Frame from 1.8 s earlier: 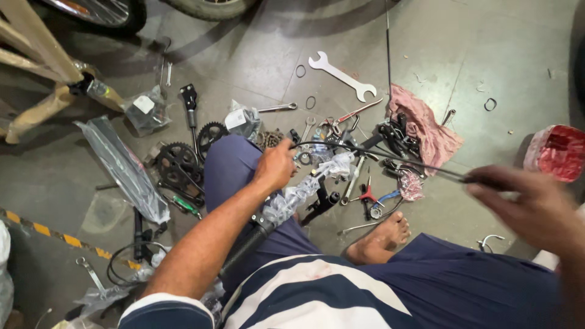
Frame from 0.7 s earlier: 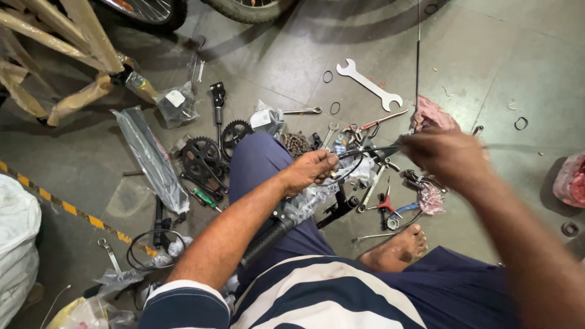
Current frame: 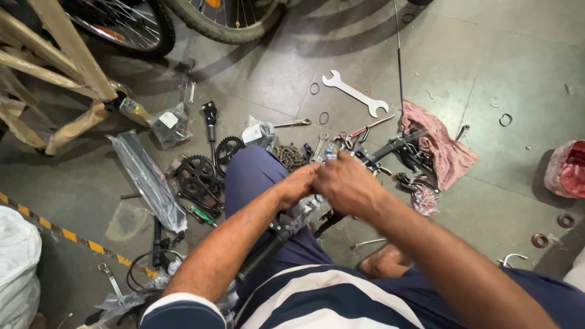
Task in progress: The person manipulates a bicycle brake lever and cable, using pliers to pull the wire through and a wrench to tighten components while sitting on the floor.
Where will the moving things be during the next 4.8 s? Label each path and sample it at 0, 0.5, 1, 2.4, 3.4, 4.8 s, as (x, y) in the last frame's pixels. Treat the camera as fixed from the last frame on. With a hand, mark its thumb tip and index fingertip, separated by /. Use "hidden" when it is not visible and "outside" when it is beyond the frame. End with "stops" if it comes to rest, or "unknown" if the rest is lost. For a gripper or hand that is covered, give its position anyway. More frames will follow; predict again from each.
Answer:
black handlebar with brake levers and plastic wrap: (313, 206) (313, 203) (313, 203) (313, 203) (320, 193) (324, 191)
long black sheathed brake cable: (331, 169) (344, 170) (340, 171) (330, 162) (321, 163) (312, 178)
left hand: (326, 171)/(327, 176) (313, 157)/(318, 169) (324, 166)/(323, 177) (318, 155)/(312, 171) (335, 218)/(333, 212) (299, 188)/(301, 175)
right hand: (325, 191)/(325, 185) (327, 186)/(324, 172) (333, 184)/(331, 176) (343, 166)/(347, 157) (349, 155)/(349, 154) (323, 176)/(327, 169)

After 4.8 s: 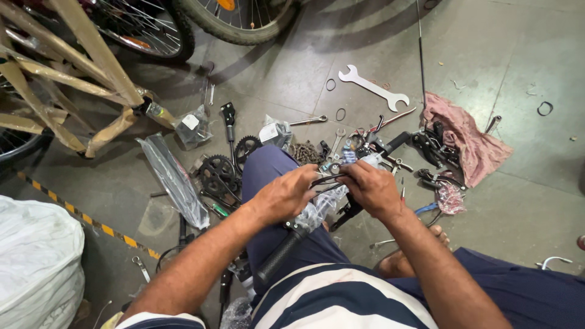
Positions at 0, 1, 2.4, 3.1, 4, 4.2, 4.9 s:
black handlebar with brake levers and plastic wrap: (331, 199) (331, 199) (331, 199) (331, 199) (331, 199) (331, 199) (368, 172)
brake cable with bare steel wire: (421, 53) (421, 53) (448, 52) (415, 120) (481, 119) (490, 126) hidden
left hand: (312, 191)/(314, 178) (316, 186)/(311, 179) (242, 202)/(237, 201) (405, 143)/(419, 127) (346, 149)/(349, 139) (344, 151)/(346, 143) (308, 176)/(304, 172)
right hand: (337, 179)/(341, 171) (402, 172)/(405, 173) (438, 159)/(446, 162) (415, 143)/(415, 133) (481, 129)/(464, 119) (457, 129)/(439, 130) (417, 133)/(418, 149)

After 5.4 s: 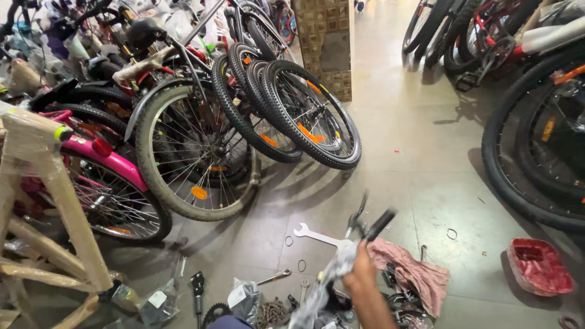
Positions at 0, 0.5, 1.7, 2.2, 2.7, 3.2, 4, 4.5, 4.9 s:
black handlebar with brake levers and plastic wrap: (331, 279) (345, 271) (333, 261) (334, 285) (336, 269) (338, 253) (340, 253) (331, 252) (330, 253)
brake cable with bare steel wire: hidden hidden (461, 295) outside outside (422, 307) (421, 264) (429, 274) (423, 261)
left hand: outside/(274, 323) (326, 295)/(320, 209) (357, 238)/(339, 219) (357, 269)/(336, 248) (356, 248)/(335, 229) (358, 211)/(335, 199) (357, 208)/(332, 202) (348, 212)/(324, 208) (347, 213)/(324, 206)
right hand: (365, 239)/(351, 242) (358, 251)/(350, 252) (486, 321)/(477, 300) outside (370, 309)/(368, 282) (356, 272)/(348, 269) (363, 264)/(352, 260) (356, 266)/(344, 268) (352, 268)/(343, 269)

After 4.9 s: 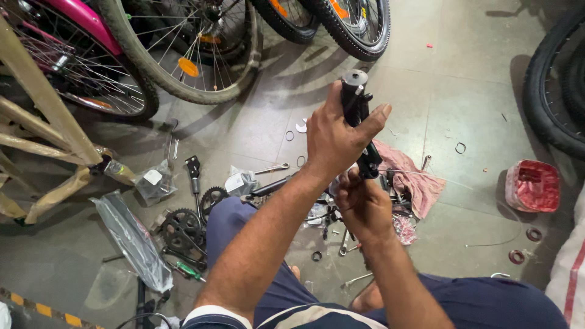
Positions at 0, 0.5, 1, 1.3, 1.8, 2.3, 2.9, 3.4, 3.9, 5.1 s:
black handlebar with brake levers and plastic wrap: (352, 157) (351, 156) (360, 163) (359, 149) (345, 147) (354, 157) (355, 162) (348, 168) (340, 167) (349, 171)
brake cable with bare steel wire: (452, 181) (441, 173) (458, 153) (455, 150) (459, 145) (464, 139) (454, 147) (374, 191) (385, 190) (366, 265)
blue-handled pliers: (387, 240) (387, 240) (387, 240) (386, 246) (397, 225) (369, 224) (355, 204) (360, 204) (341, 214) (342, 222)
left hand: (390, 110)/(358, 98) (388, 107)/(355, 99) (393, 113)/(364, 116) (389, 96)/(359, 101) (380, 90)/(344, 91) (397, 93)/(357, 92) (398, 100)/(353, 97) (380, 101)/(349, 95) (371, 117)/(354, 108) (343, 164)/(353, 132)
right hand: (366, 177)/(355, 176) (371, 175)/(354, 178) (376, 204)/(380, 192) (388, 242)/(397, 247) (389, 228)/(400, 242) (363, 236)/(353, 233) (352, 214)/(342, 206) (372, 214)/(360, 224) (344, 233)/(326, 238) (352, 243)/(337, 253)

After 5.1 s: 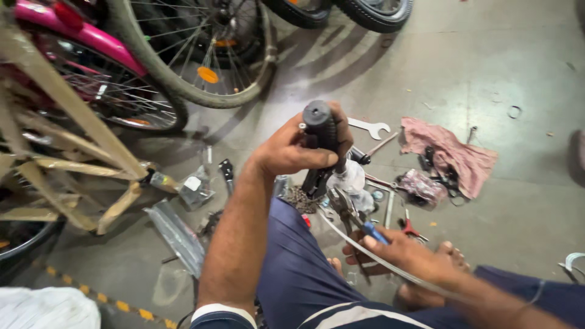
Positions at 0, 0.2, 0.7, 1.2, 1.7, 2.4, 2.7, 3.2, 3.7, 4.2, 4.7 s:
black handlebar with brake levers and plastic wrap: (340, 169) (335, 164) (338, 170) (346, 177) (342, 168) (352, 152) (358, 148) (362, 146) (377, 142) (384, 146) (382, 148)
brake cable with bare steel wire: (384, 263) (353, 267) (361, 277) (369, 276) (403, 218) (399, 172) (391, 201) (381, 75) (345, 85) (476, 67) (440, 126)
blue-handled pliers: (352, 219) (339, 223) (335, 212) (341, 223) (350, 231) (348, 264) stops
left hand: (331, 163)/(342, 124) (311, 159)/(318, 132) (323, 167)/(333, 137) (339, 174)/(351, 146) (362, 120)/(355, 108) (398, 73)/(353, 85) (402, 63)/(355, 76) (405, 61)/(362, 72) (427, 64)/(382, 71) (439, 65)/(388, 70) (436, 64)/(388, 68)
right hand: (366, 241)/(353, 251) (347, 249)/(331, 250) (346, 233)/(328, 240) (358, 237)/(349, 253) (363, 248)/(354, 254) (372, 162)/(378, 158) (386, 201)/(390, 204) (403, 253)/(405, 246) (448, 98)/(476, 64) (445, 87)/(435, 74) (447, 122)/(450, 109)

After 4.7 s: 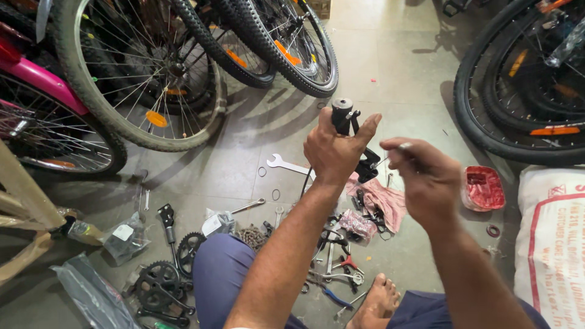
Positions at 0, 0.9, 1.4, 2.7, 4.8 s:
black handlebar with brake levers and plastic wrap: (346, 178) (344, 179) (344, 180) (334, 182) (260, 294)
brake cable with bare steel wire: (388, 157) (370, 166) (366, 173) (351, 194) (360, 266)
left hand: (378, 117)/(345, 119) (376, 116)/(343, 117) (378, 118)/(345, 122) (367, 119)/(337, 124) outside
right hand: (393, 154)/(394, 145) (374, 173)/(377, 164) (370, 169)/(382, 162) (345, 199)/(349, 191) (405, 153)/(399, 154)

